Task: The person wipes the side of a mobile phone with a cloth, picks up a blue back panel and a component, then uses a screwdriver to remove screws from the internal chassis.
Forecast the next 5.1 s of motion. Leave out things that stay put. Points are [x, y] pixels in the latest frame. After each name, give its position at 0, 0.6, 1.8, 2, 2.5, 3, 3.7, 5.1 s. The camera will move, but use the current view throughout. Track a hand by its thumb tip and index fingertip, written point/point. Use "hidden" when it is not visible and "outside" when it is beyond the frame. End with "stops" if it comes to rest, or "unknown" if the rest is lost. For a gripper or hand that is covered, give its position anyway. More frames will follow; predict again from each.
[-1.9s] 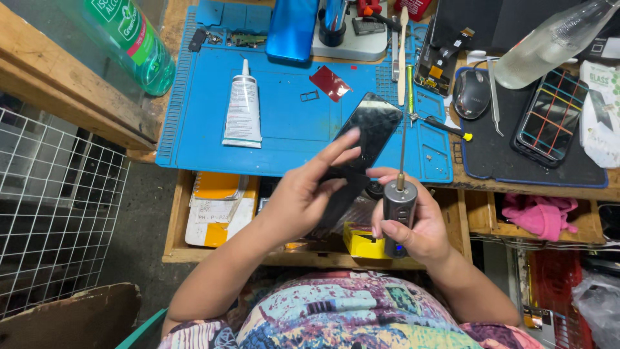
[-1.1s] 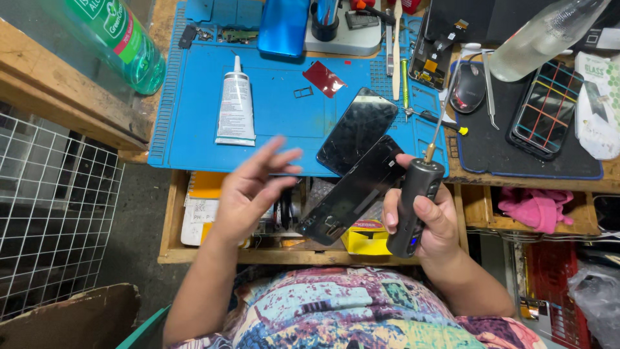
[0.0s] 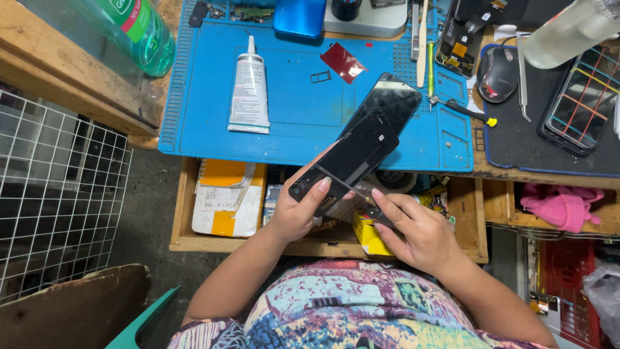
gray electric rotary tool with long metal bit: [381, 211] [385, 208] [379, 214] [380, 213] [386, 208] [380, 214] [390, 207] [400, 202]
right hand: [377, 226]/[375, 191] [381, 222]/[379, 188] [378, 226]/[373, 192] [378, 226]/[375, 191] [383, 222]/[381, 187] [379, 228]/[375, 194] [387, 220]/[387, 184] [395, 214]/[398, 180]

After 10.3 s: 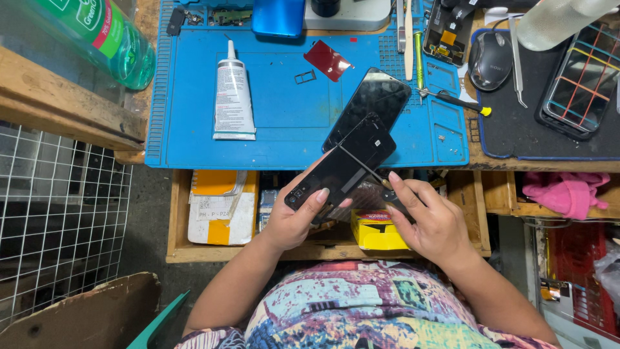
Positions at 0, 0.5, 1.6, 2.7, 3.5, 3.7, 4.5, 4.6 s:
black phone display panel: [340, 168] [340, 168] [341, 167] [343, 168] [362, 180] [366, 199] [319, 211] [320, 211]
gray electric rotary tool with long metal bit: [393, 199] [396, 196] [379, 212] [412, 190] [406, 213] [408, 213] [392, 210] [383, 217]
left hand: [324, 193]/[332, 156] [324, 192]/[332, 156] [324, 193]/[333, 156] [327, 194]/[336, 156] [334, 210]/[346, 161] [310, 235]/[358, 178] [314, 196]/[335, 142] [313, 199]/[334, 144]
right hand: [390, 208]/[391, 174] [393, 205]/[395, 171] [380, 224]/[376, 189] [406, 197]/[414, 162] [411, 222]/[402, 168] [416, 225]/[397, 172] [387, 226]/[387, 184] [382, 231]/[378, 192]

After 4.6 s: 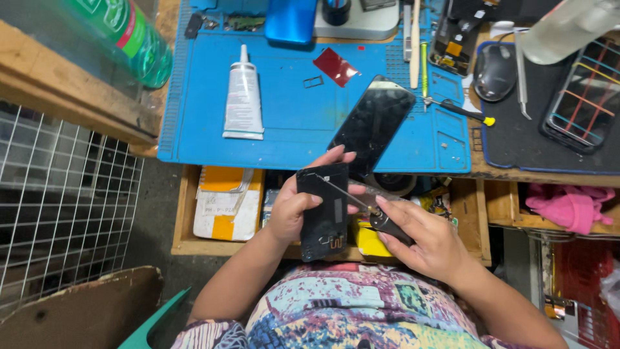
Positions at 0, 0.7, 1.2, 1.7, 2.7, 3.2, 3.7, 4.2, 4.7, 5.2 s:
black phone display panel: [324, 212] [326, 213] [330, 214] [334, 214] stops
gray electric rotary tool with long metal bit: [386, 222] [372, 221] [374, 222] [374, 221] stops
left hand: [318, 200]/[341, 148] [329, 188]/[345, 148] [331, 186]/[349, 153] [333, 187]/[350, 155] stops
right hand: [384, 235]/[382, 197] [375, 235]/[367, 201] [377, 236]/[369, 202] [375, 234]/[370, 202] stops

